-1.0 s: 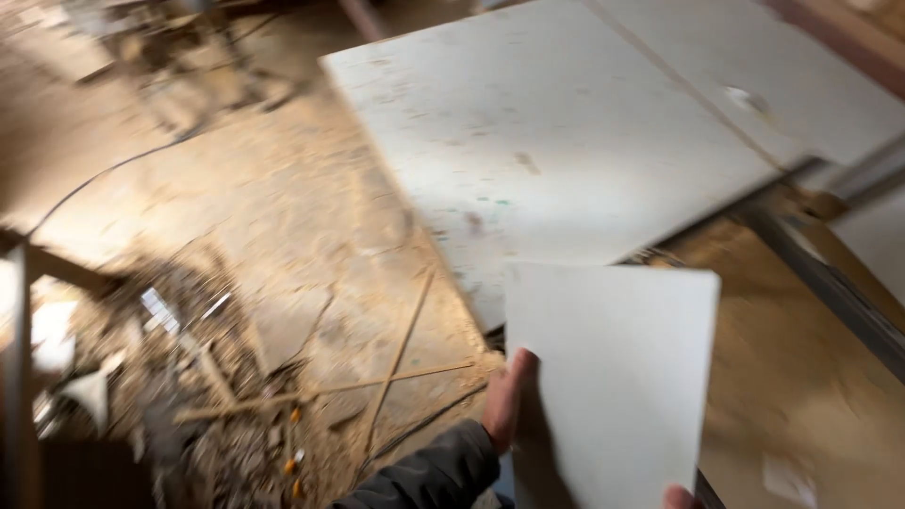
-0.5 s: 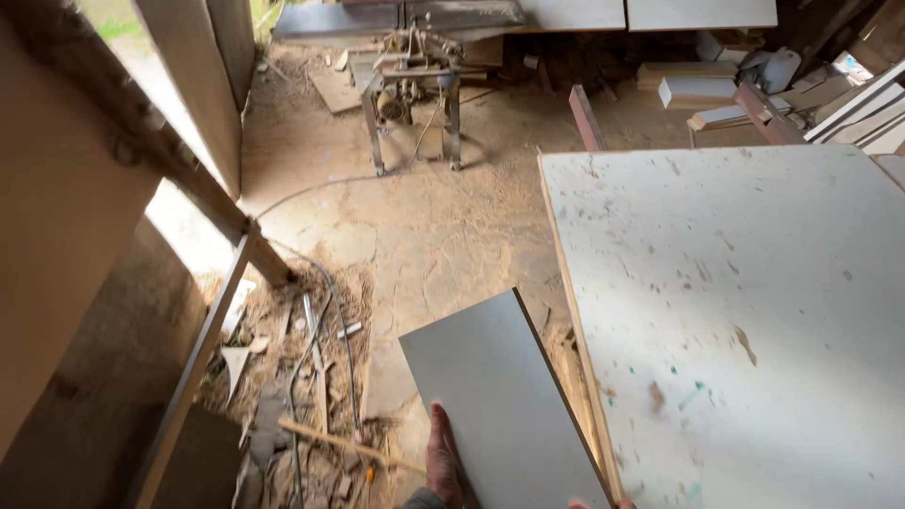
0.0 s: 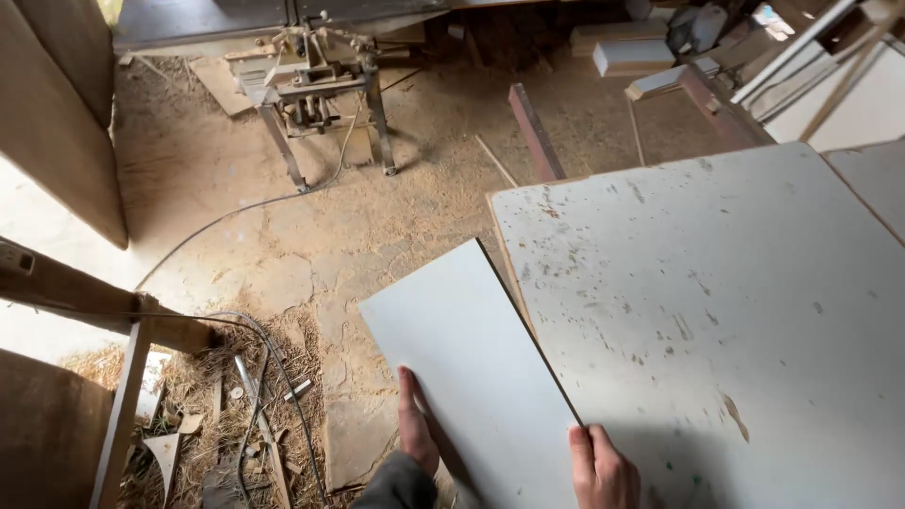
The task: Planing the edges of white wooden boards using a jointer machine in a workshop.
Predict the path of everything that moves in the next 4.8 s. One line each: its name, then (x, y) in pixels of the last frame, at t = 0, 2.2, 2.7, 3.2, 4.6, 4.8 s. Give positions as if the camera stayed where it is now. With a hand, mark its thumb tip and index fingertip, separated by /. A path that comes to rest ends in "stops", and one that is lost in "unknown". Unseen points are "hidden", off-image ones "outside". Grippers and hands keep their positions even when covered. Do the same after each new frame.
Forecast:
white rectangular wooden board: (474, 382) (305, 22) (347, 29) outside outside hidden
left hand: (399, 371)/(422, 375) (250, 27)/(255, 49) (300, 80)/(318, 89) (382, 24)/(397, 43) (384, 130)/(403, 141) (376, 184)/(396, 191)
right hand: (574, 417)/(573, 423) (348, 130)/(353, 138) (397, 33)/(406, 45) outside (380, 78)/(379, 74) (378, 126)/(377, 122)

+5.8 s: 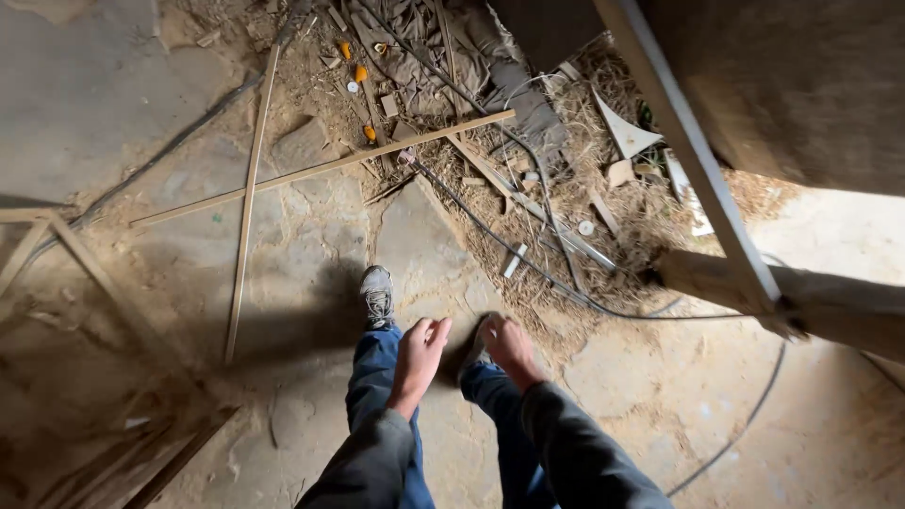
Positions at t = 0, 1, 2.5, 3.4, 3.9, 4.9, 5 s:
dark power cable with plug end: (421, 168) (428, 168) outside outside outside hidden hidden
left hand: (448, 321)/(441, 328) (409, 182)/(399, 173) outside outside outside outside outside
right hand: (482, 326)/(488, 325) (456, 202)/(465, 198) outside outside outside outside outside

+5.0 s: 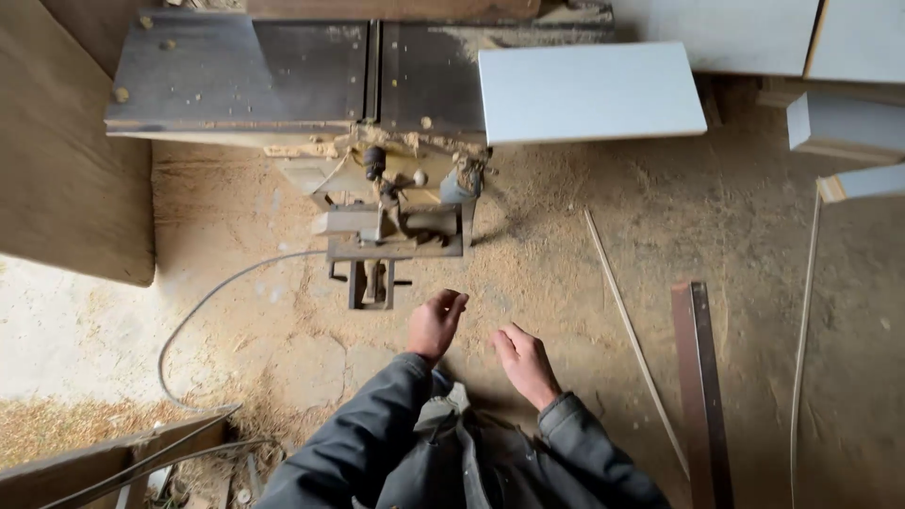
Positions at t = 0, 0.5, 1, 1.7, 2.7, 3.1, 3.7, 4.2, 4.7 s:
white rectangular wooden board: (591, 93) (591, 93) (591, 93) (599, 75) outside outside outside outside outside
left hand: (464, 294)/(460, 298) (500, 203)/(482, 207) (478, 191)/(473, 208) (601, 116)/(597, 134) outside outside outside outside outside
right hand: (498, 331)/(497, 339) (550, 254)/(549, 247) (623, 135)/(629, 100) (663, 100)/(655, 86) outside outside outside outside outside

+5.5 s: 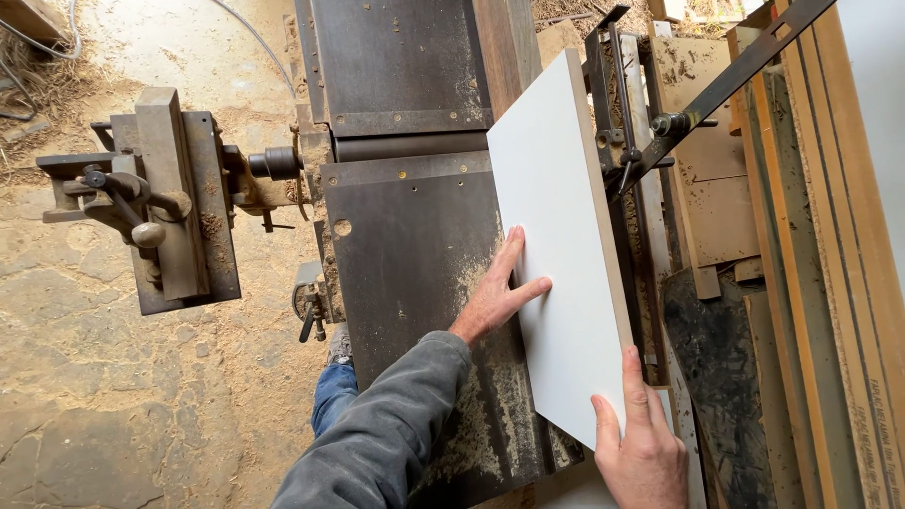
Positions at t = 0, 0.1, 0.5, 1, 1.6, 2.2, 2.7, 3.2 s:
white rectangular wooden board: (559, 254) (558, 254) (555, 222) (543, 180) (529, 137) (516, 86) (514, 57) (509, 19)
left hand: (549, 281)/(518, 231) (548, 279)/(517, 230) (545, 273)/(514, 228) (543, 273)/(511, 227) (542, 272)/(508, 227) (572, 257)/(521, 202) (543, 201)/(507, 153) (537, 145)/(500, 98)
right hand: (597, 407)/(636, 350) (596, 405)/(635, 347) (590, 371)/(629, 310) (578, 324)/(619, 261) (563, 256)/(600, 186) (546, 172)/(581, 92) (543, 120)/(578, 39) (538, 58)/outside

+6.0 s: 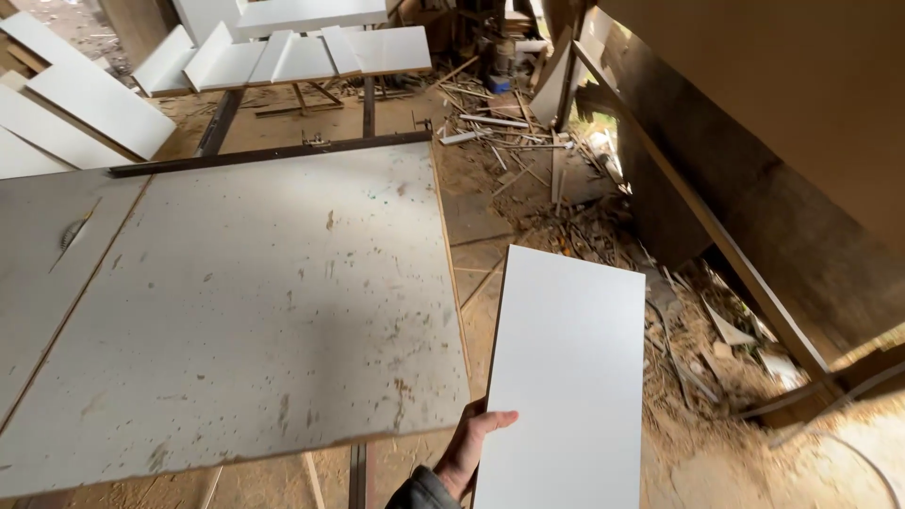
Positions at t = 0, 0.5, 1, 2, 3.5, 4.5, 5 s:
white rectangular wooden board: (566, 385) (670, 207) (581, 121) (449, 26) (404, 37) stops
left hand: (511, 413)/(525, 416) (591, 258)/(570, 269) (501, 129)/(529, 138) (441, 45)/(440, 50) (429, 64)/(415, 60) (430, 71)/(418, 69) (429, 69)/(418, 69)

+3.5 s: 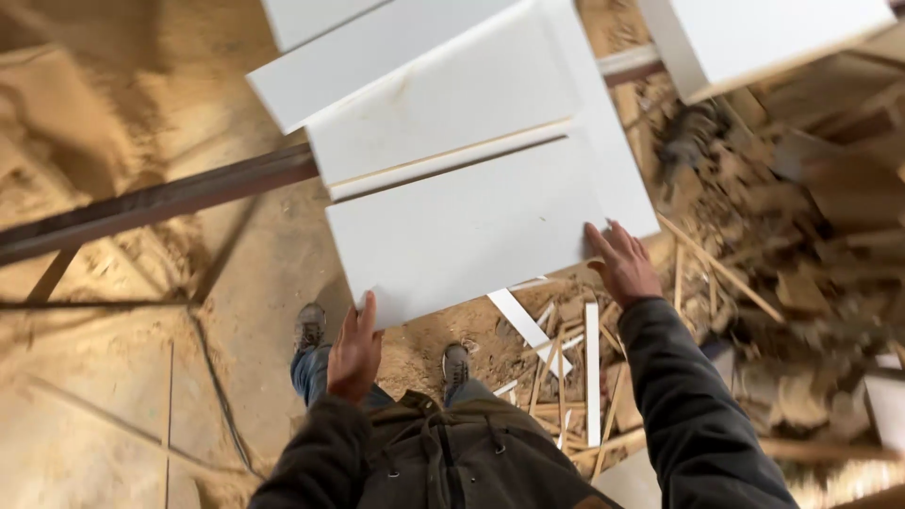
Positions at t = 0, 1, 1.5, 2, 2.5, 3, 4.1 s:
left hand: (384, 330)/(367, 293) (379, 331)/(369, 299) (379, 327)/(369, 297) (384, 326)/(373, 294) (379, 328)/(369, 295) (380, 328)/(369, 296) (331, 269)/(296, 239)
right hand: (587, 264)/(589, 221) (606, 248)/(591, 218) (607, 249)/(591, 220) (607, 251)/(595, 220) (601, 247)/(591, 218) (603, 245)/(591, 217) (401, 262)/(400, 223)

